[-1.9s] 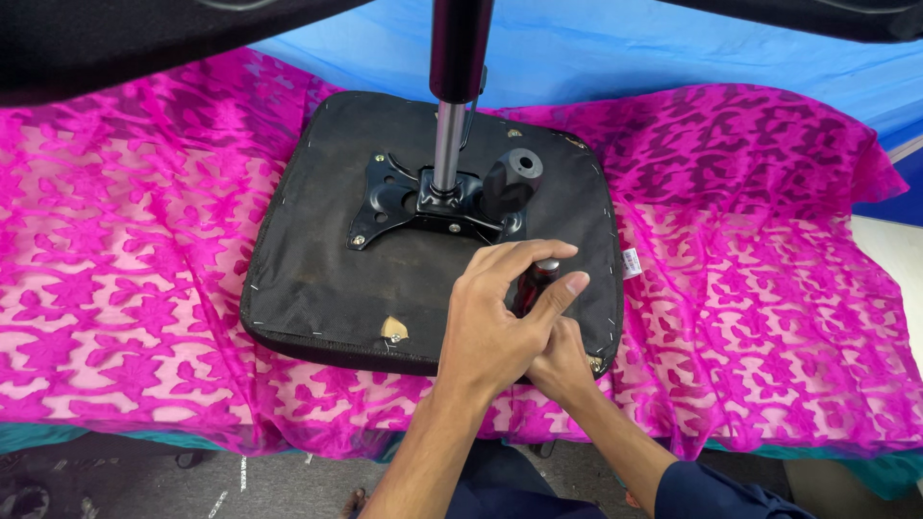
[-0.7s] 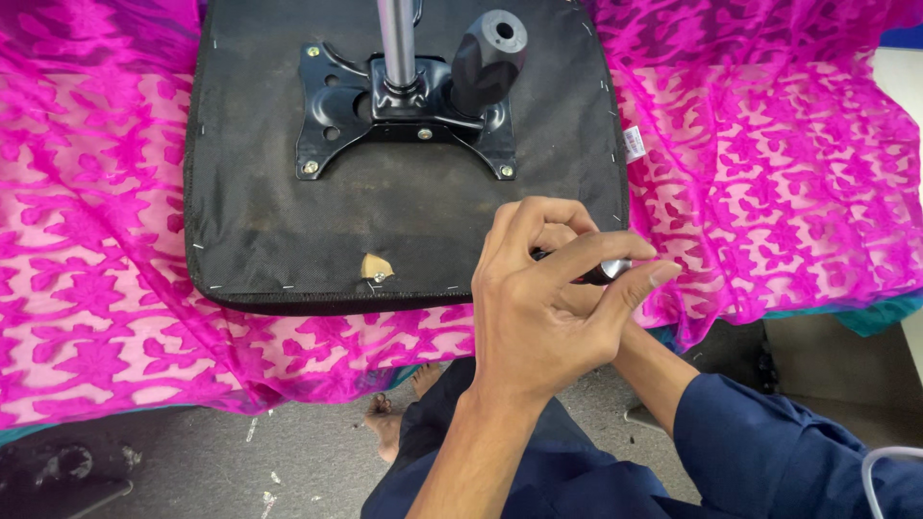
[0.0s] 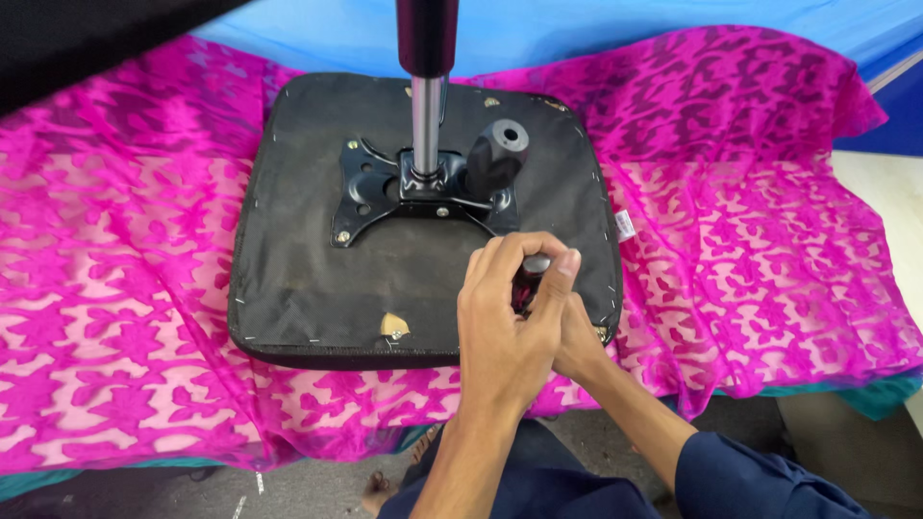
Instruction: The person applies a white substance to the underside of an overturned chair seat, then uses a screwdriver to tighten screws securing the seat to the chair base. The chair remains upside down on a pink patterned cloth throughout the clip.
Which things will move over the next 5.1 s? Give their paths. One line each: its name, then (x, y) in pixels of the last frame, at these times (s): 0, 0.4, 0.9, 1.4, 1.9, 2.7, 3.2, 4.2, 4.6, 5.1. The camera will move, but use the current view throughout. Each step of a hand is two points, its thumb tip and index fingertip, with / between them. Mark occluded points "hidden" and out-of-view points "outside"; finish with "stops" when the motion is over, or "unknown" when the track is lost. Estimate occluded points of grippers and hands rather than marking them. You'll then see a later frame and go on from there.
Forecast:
screwdriver with red and black handle and silver cap: (526, 285) (497, 267) (524, 270) (531, 276) (526, 273) (522, 266) (523, 272) (520, 270) (539, 268) (538, 272)
left hand: (573, 260)/(558, 256) (528, 242)/(528, 225) (560, 259)/(559, 226) (585, 272)/(571, 238) (572, 256)/(566, 235) (554, 245)/(559, 220) (565, 246)/(569, 225) (562, 244)/(570, 233) (604, 269)/(570, 238) (592, 265)/(584, 236)
right hand: (508, 315)/(526, 316) (508, 328)/(514, 315) (510, 325)/(507, 312) (502, 319)/(506, 314) (497, 322)/(505, 299) (502, 328)/(502, 305) (504, 329)/(501, 297) (509, 334)/(504, 307) (504, 328)/(510, 321) (503, 326)/(506, 309)

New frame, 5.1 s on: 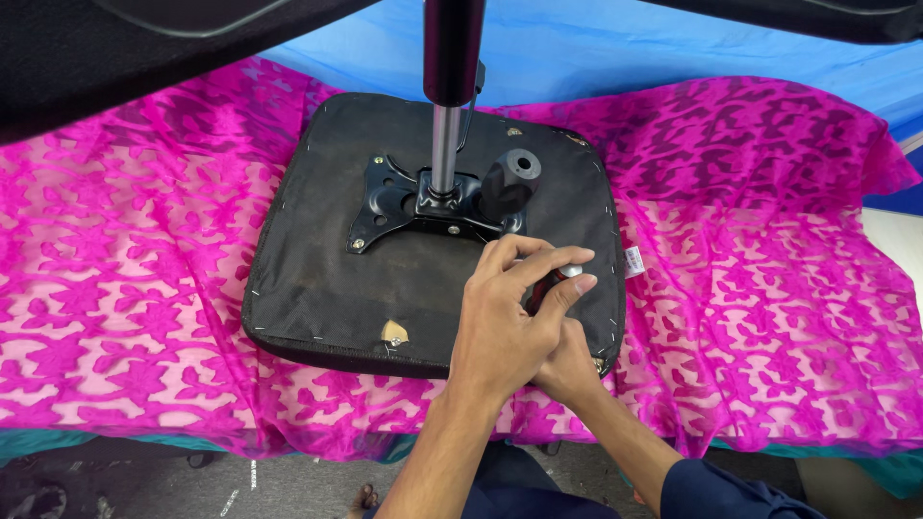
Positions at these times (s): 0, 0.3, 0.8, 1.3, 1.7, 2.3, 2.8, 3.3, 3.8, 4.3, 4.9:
screwdriver with red and black handle and silver cap: (545, 290) (542, 288) (534, 289) (523, 288) (542, 292) (543, 288) (544, 297) (526, 288) (528, 288) (519, 283) (519, 294)
left hand: (593, 284)/(588, 256) (572, 266)/(584, 246) (591, 277)/(569, 263) (557, 259)/(567, 243) (599, 290)/(581, 267) (571, 275)/(583, 250) (598, 300)/(586, 270) (546, 258)/(567, 238) (571, 275)/(559, 262) (541, 263)/(547, 228) (564, 283)/(559, 255)

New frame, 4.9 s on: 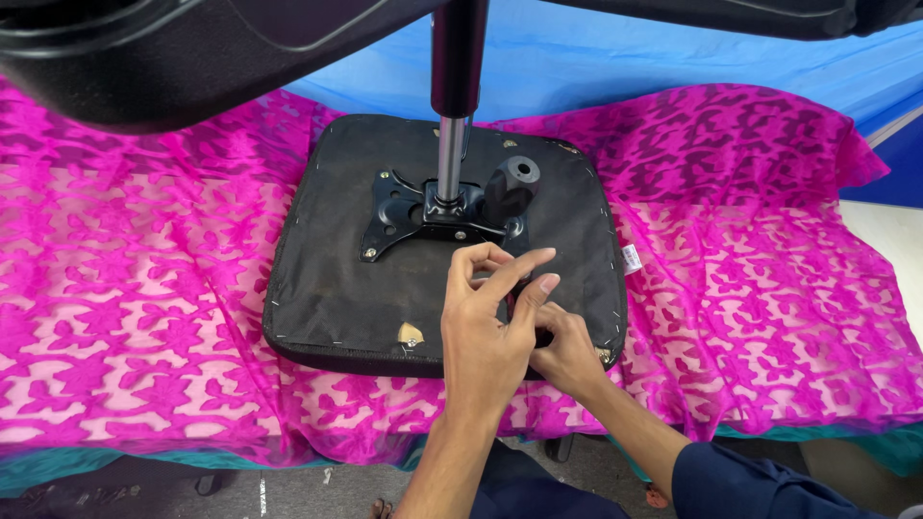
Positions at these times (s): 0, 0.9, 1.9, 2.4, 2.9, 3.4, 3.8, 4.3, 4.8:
screwdriver with red and black handle and silver cap: (516, 297) (542, 296) (540, 280) (549, 305) (529, 292) (521, 285) (534, 281) (519, 278) (524, 284)
left hand: (558, 282)/(551, 256) (599, 295)/(578, 265) (559, 261)/(571, 244) (607, 298)/(590, 273) (566, 275)/(566, 258) (544, 262)/(555, 240) (561, 272)/(552, 250) (535, 257)/(542, 236) (567, 276)/(548, 255)
right hand: (513, 346)/(512, 327) (513, 336)/(521, 325) (512, 334)/(513, 321) (511, 331)/(523, 299) (510, 331)/(512, 327) (515, 349)/(510, 326) (516, 334)/(518, 332) (516, 353)/(513, 329) (517, 343)/(517, 323)

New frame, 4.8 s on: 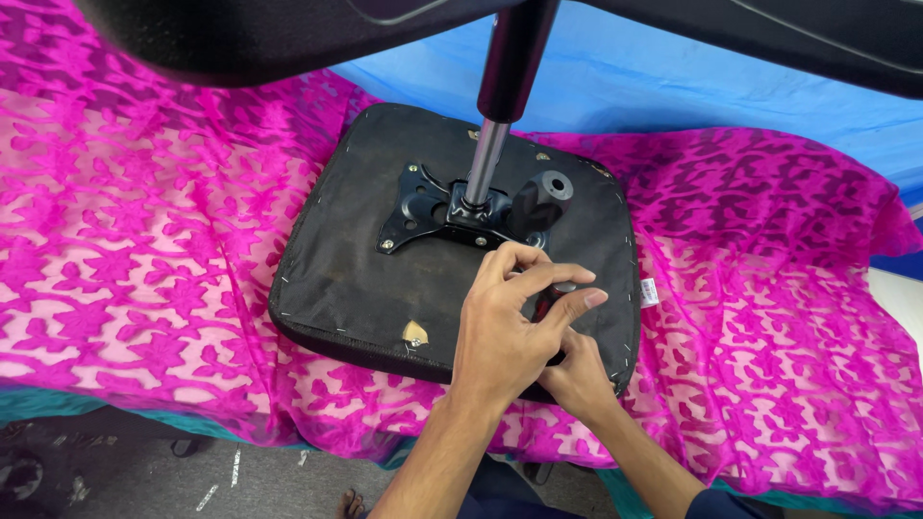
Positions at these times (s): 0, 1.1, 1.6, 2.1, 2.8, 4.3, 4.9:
left hand: (603, 304)/(585, 279) (588, 271)/(594, 252) (589, 283)/(583, 266) (599, 286)/(595, 268) (607, 286)/(604, 272) (580, 272)/(589, 264) (581, 271)/(588, 264)
right hand: (526, 360)/(529, 339) (522, 350)/(522, 342) (511, 359)/(518, 349) (518, 339)/(518, 333) (518, 346)/(518, 335) (516, 365)/(514, 343) (514, 363)/(513, 335)

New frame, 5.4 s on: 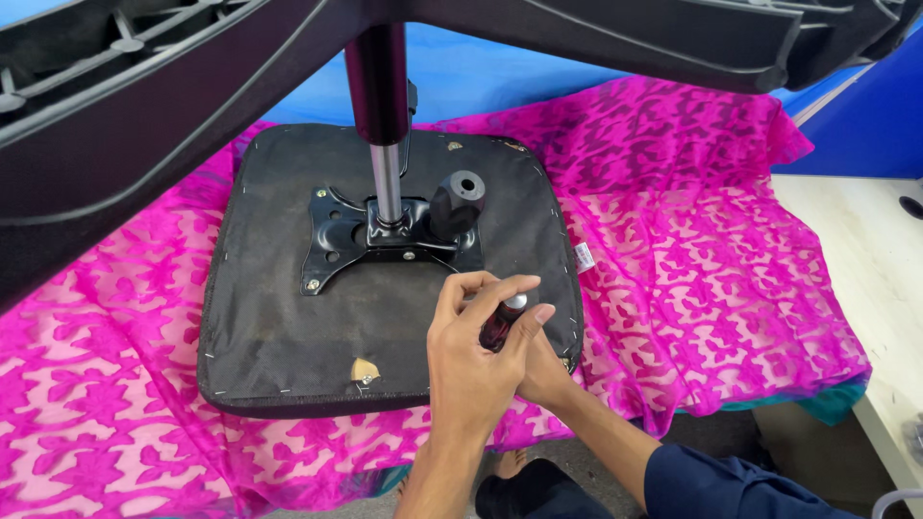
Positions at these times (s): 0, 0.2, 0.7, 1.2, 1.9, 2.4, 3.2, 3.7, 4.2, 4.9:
screwdriver with red and black handle and silver cap: (500, 323) (511, 315) (512, 324) (491, 321) (497, 318) (501, 323) (482, 329) (492, 336) (469, 334) (481, 324)
left hand: (550, 314)/(532, 282) (545, 309)/(534, 268) (572, 304)/(554, 294) (521, 286)/(534, 287) (526, 290)/(539, 275) (552, 300)/(541, 276) (527, 293)/(534, 284) (538, 299)/(531, 356) (515, 284)/(519, 341) (523, 295)/(517, 275)
right hand: (476, 349)/(473, 314) (481, 349)/(486, 312) (481, 356)/(486, 329) (475, 368)/(479, 354) (475, 367)/(480, 357) (477, 372)/(484, 354) (480, 377)/(475, 350) (473, 374)/(478, 356) (480, 372)/(481, 350) (475, 377)/(475, 358)

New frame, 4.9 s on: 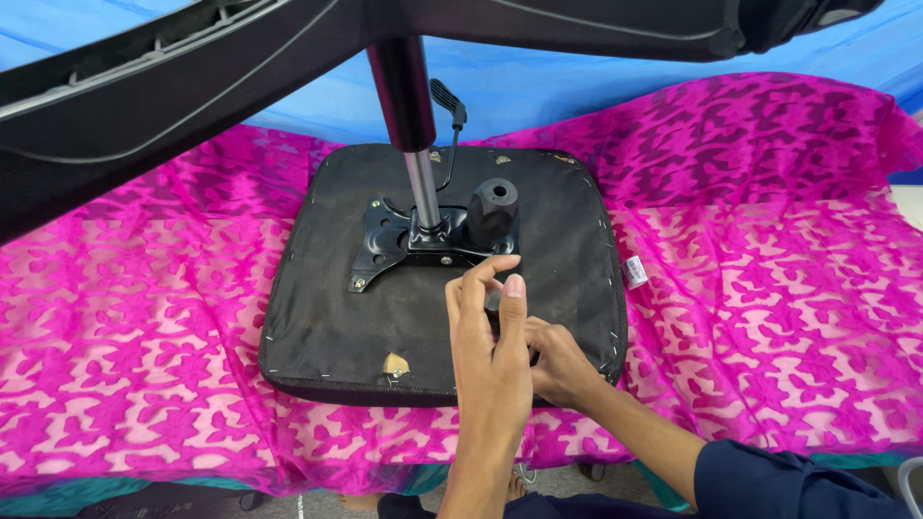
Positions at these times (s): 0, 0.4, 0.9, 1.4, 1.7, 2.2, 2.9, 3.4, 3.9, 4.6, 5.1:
screwdriver with red and black handle and silver cap: (493, 313) (492, 315) (501, 322) (497, 326) (517, 331) (511, 329) (506, 330) (497, 323) (496, 328) (498, 329) (487, 323)
left hand: (515, 278)/(517, 262) (516, 291)/(499, 278) (536, 299)/(529, 286) (523, 299)/(524, 295) (548, 310)/(542, 303) (533, 304)/(541, 290) (534, 311)/(530, 301) (490, 291)/(514, 290) (536, 310)/(521, 291) (551, 314)/(527, 291) (533, 304)/(503, 299)
right hand: (498, 368)/(498, 350) (504, 371)/(507, 355) (506, 365)/(507, 361) (500, 373)/(500, 356) (495, 363)/(505, 350) (500, 369)/(509, 369) (507, 363)/(511, 358) (496, 381)/(504, 361) (500, 376)/(509, 362) (500, 358)/(517, 352) (494, 362)/(511, 358)

